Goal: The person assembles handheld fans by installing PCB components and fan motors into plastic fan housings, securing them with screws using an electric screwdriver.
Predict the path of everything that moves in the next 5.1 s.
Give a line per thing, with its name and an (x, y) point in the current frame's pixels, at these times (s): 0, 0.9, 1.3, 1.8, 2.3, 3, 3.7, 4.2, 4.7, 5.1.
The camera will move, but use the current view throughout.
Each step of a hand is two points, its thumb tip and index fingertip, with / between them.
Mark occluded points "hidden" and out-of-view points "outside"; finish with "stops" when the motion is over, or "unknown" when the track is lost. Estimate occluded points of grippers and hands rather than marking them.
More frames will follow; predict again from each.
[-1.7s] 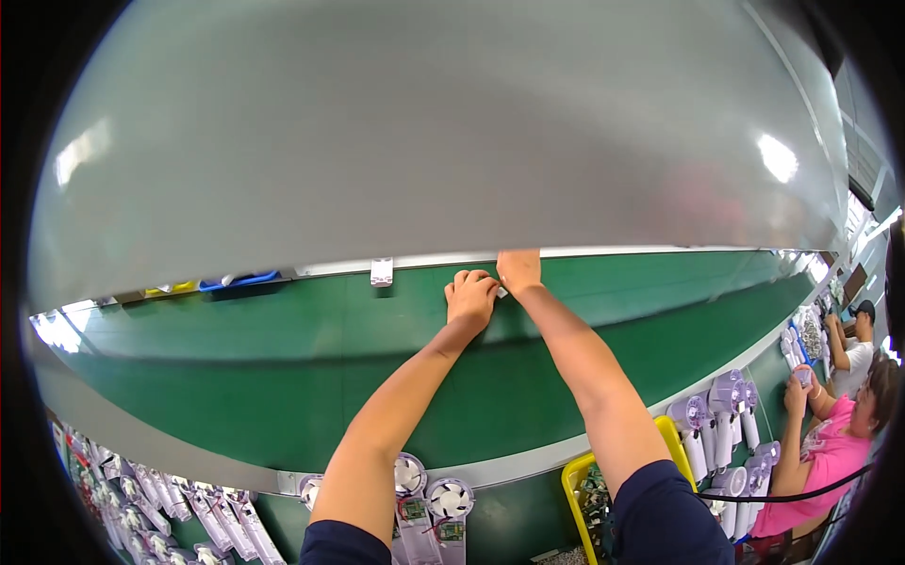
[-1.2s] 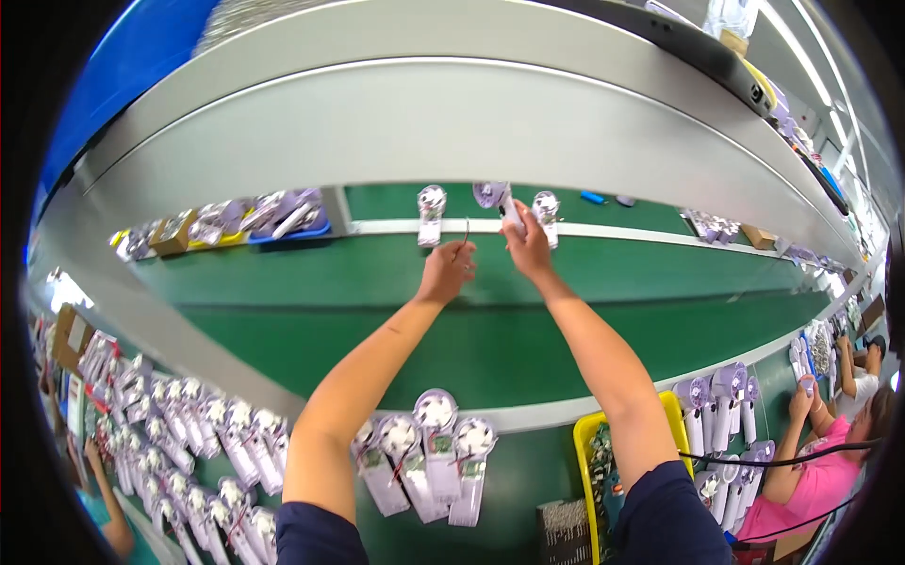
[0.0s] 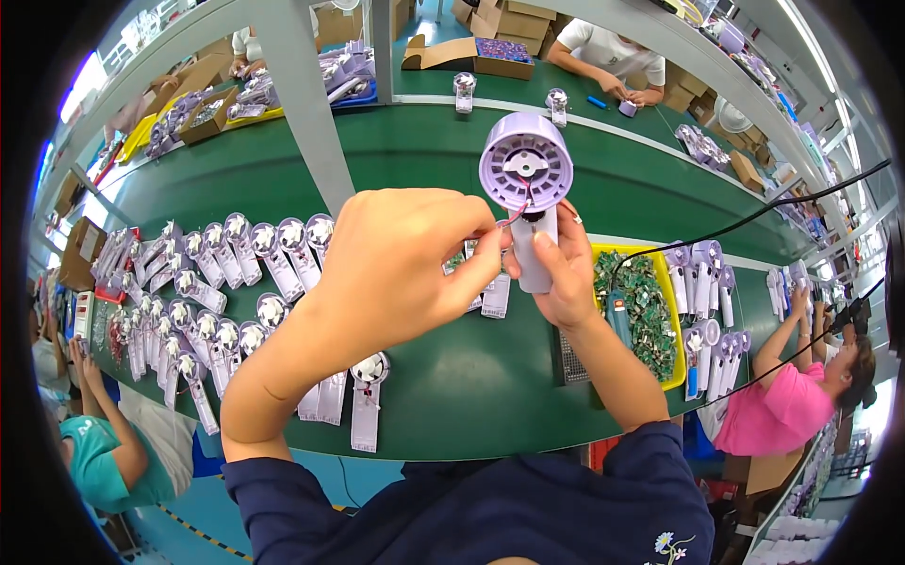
lilac handheld fan with red wires: (529, 195) (541, 195) (532, 197) (511, 189) (472, 212) (489, 210) (495, 207) (515, 94) (506, 82) (498, 88)
left hand: (482, 234)/(478, 233) (494, 242)/(484, 241) (494, 218)/(490, 208) (484, 220)/(483, 202) (450, 227)/(440, 203) (439, 190)/(480, 196) (455, 188)/(475, 197) (446, 382)/(447, 381) (473, 391)/(470, 390) (459, 289)/(419, 258)
right hand: (541, 232)/(532, 183) (537, 242)/(544, 190) (543, 238)/(543, 188) (517, 250)/(527, 200) (496, 264)/(492, 222) (514, 253)/(505, 211) (519, 248)/(507, 211) (528, 106)/(528, 84) (494, 105)/(509, 80) (472, 274)/(498, 230)

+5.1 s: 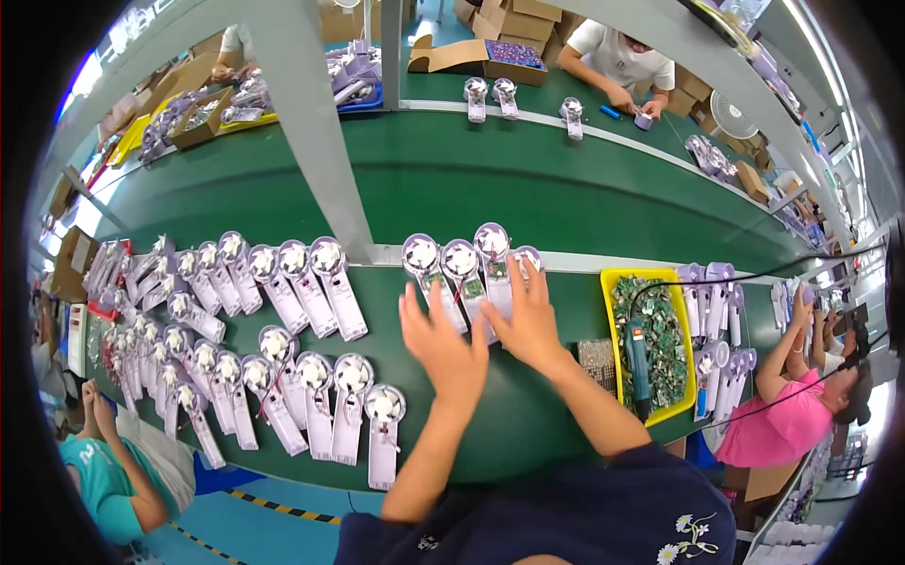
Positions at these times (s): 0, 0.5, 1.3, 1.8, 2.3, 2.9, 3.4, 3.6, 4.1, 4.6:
pair of lilac fans with circuit boards: (447, 278) (438, 281) (443, 282) (439, 270) (459, 224) (533, 117) hidden hidden hidden hidden
pair of lilac fans with circuit boards: (506, 268) (489, 254) (489, 243) (496, 240) (537, 184) hidden hidden hidden hidden hidden
left hand: (470, 321)/(427, 290) (455, 304)/(428, 275) (465, 317)/(437, 284) (430, 304)/(425, 278) (441, 255)/(444, 233) (514, 122)/(515, 112) (525, 122)/(520, 111) (527, 128)/(518, 113) (512, 125)/(506, 113) (544, 147)/(531, 110)
right hand: (482, 303)/(509, 255) (473, 302)/(476, 254) (486, 286)/(478, 235) (506, 273)/(487, 247) (548, 214)/(532, 181) (594, 123)/(594, 105) (584, 135)/(586, 117) (568, 137)/(571, 115) (563, 138)/(570, 117) (567, 144)/(588, 141)

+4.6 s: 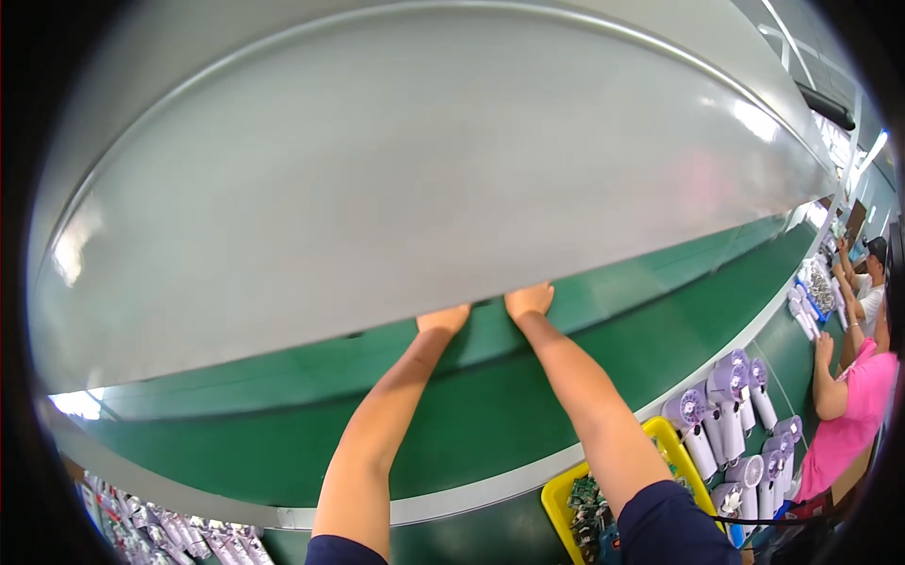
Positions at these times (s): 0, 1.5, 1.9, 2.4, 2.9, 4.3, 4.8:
left hand: (471, 303)/(439, 263) outside outside outside outside outside outside
right hand: (504, 279)/(528, 263) outside outside outside/(696, 553) (646, 518)/(649, 506) outside outside

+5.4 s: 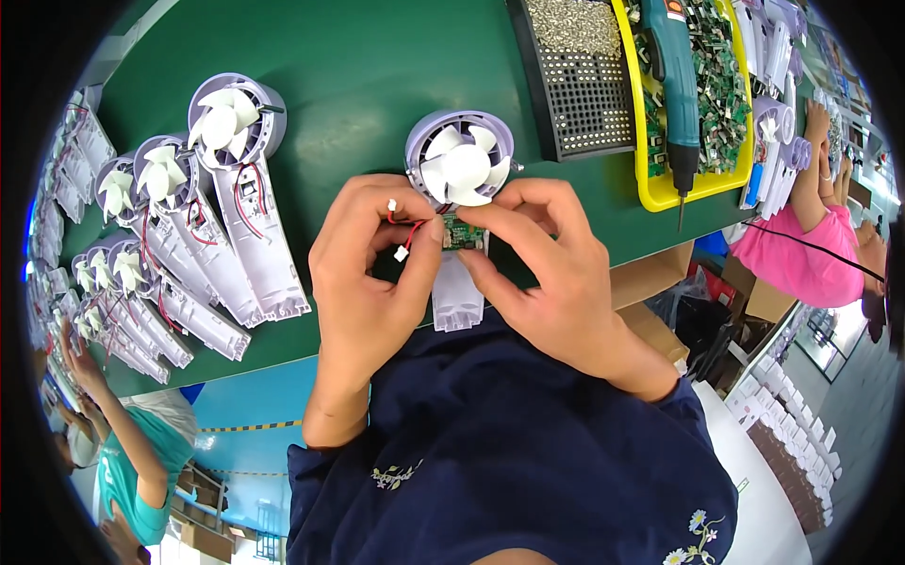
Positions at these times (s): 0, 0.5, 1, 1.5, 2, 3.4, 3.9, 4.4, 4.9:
open lilac fan housing with white blades: (458, 205) (458, 201) (456, 199) (440, 176) (468, 126) (454, 124) (457, 123) (455, 125) (428, 114)
small green circuit board: (462, 233) (463, 227) (461, 226) (451, 198) (480, 146) (466, 145) (467, 144) (466, 146) (443, 132)
teal electric screwdriver: (674, 82) (674, 82) (674, 82) (667, 63) (673, 87) (737, 131) (629, 87) (624, 79) (566, 131)
left hand: (434, 224)/(427, 208) (431, 224)/(424, 208) (446, 251)/(446, 208) (444, 218)/(439, 174) (467, 171)/(463, 127) (453, 170)/(450, 124) (456, 169)/(453, 122) (455, 170)/(449, 126) (435, 159)/(424, 116)
right hand: (476, 252)/(476, 211) (476, 257)/(500, 196) (477, 249)/(496, 194) (669, 90)/(691, 76) (655, 122)/(701, 99) (651, 182)/(673, 145) (613, 153)/(642, 120) (617, 142)/(638, 109) (578, 199)/(607, 142)

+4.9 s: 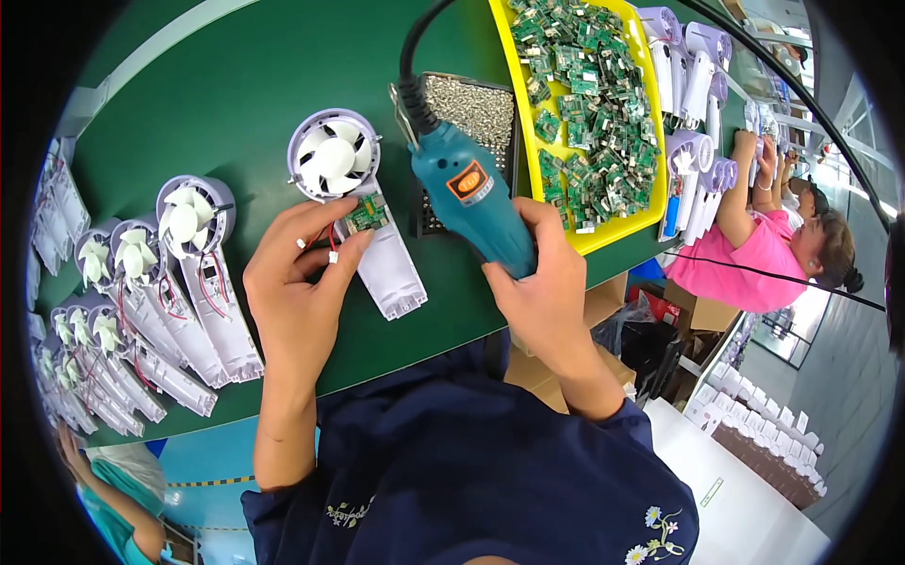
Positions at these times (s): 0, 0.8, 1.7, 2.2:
teal electric screwdriver: (477, 201) (528, 176) (473, 169) (701, 235)
black perforated screw tray: (467, 141) (456, 157) (457, 166) (457, 166)
right hand: (492, 260)/(514, 207) (492, 236)/(509, 202) (483, 233)/(486, 186) (752, 297)/(707, 178)

